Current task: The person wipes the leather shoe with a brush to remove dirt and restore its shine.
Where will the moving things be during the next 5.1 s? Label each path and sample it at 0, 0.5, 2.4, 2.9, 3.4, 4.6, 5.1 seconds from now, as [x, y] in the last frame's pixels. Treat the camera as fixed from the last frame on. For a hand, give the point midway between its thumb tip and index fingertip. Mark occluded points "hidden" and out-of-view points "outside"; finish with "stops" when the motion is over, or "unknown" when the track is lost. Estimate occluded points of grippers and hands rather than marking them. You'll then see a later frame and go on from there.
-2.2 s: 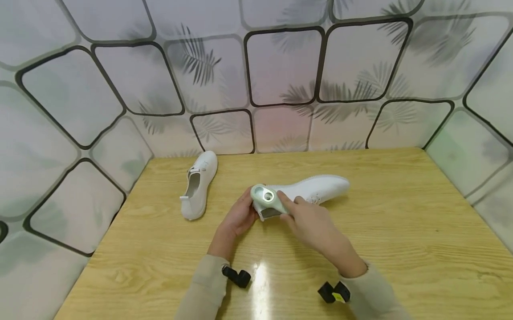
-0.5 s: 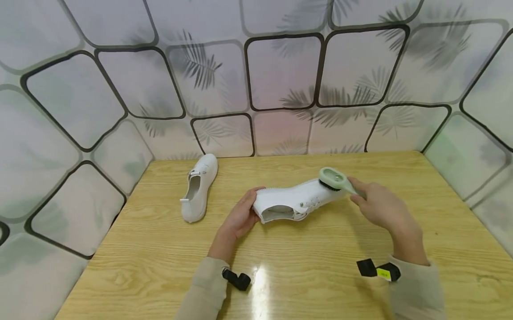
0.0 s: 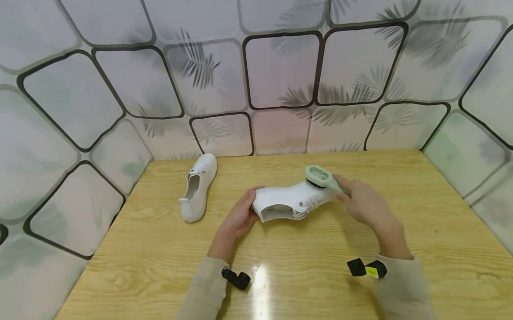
white leather shoe: [298, 199] [297, 196] [305, 193] [306, 190] [297, 196] [303, 195] [298, 199]
pale green shoe brush: [331, 183] [345, 184] hidden [299, 194] [318, 188] [273, 200] [322, 184]
right hand: [334, 185] [345, 189] unknown

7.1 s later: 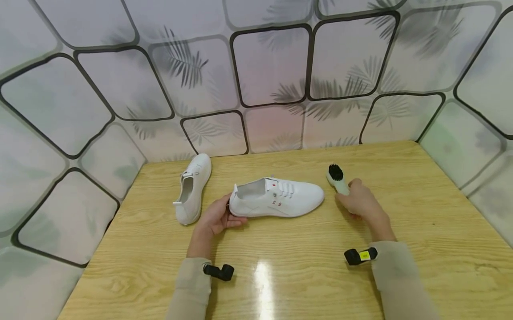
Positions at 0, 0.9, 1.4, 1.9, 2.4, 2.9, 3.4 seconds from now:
white leather shoe: [277, 198] [277, 199] [276, 199] [267, 199] [243, 193] [222, 191] hidden
left hand: [239, 197] [234, 200] [235, 201] [235, 221] [230, 232] [218, 230] unknown
right hand: [343, 191] [340, 201] [311, 210] [292, 205] [255, 193] [233, 194] unknown

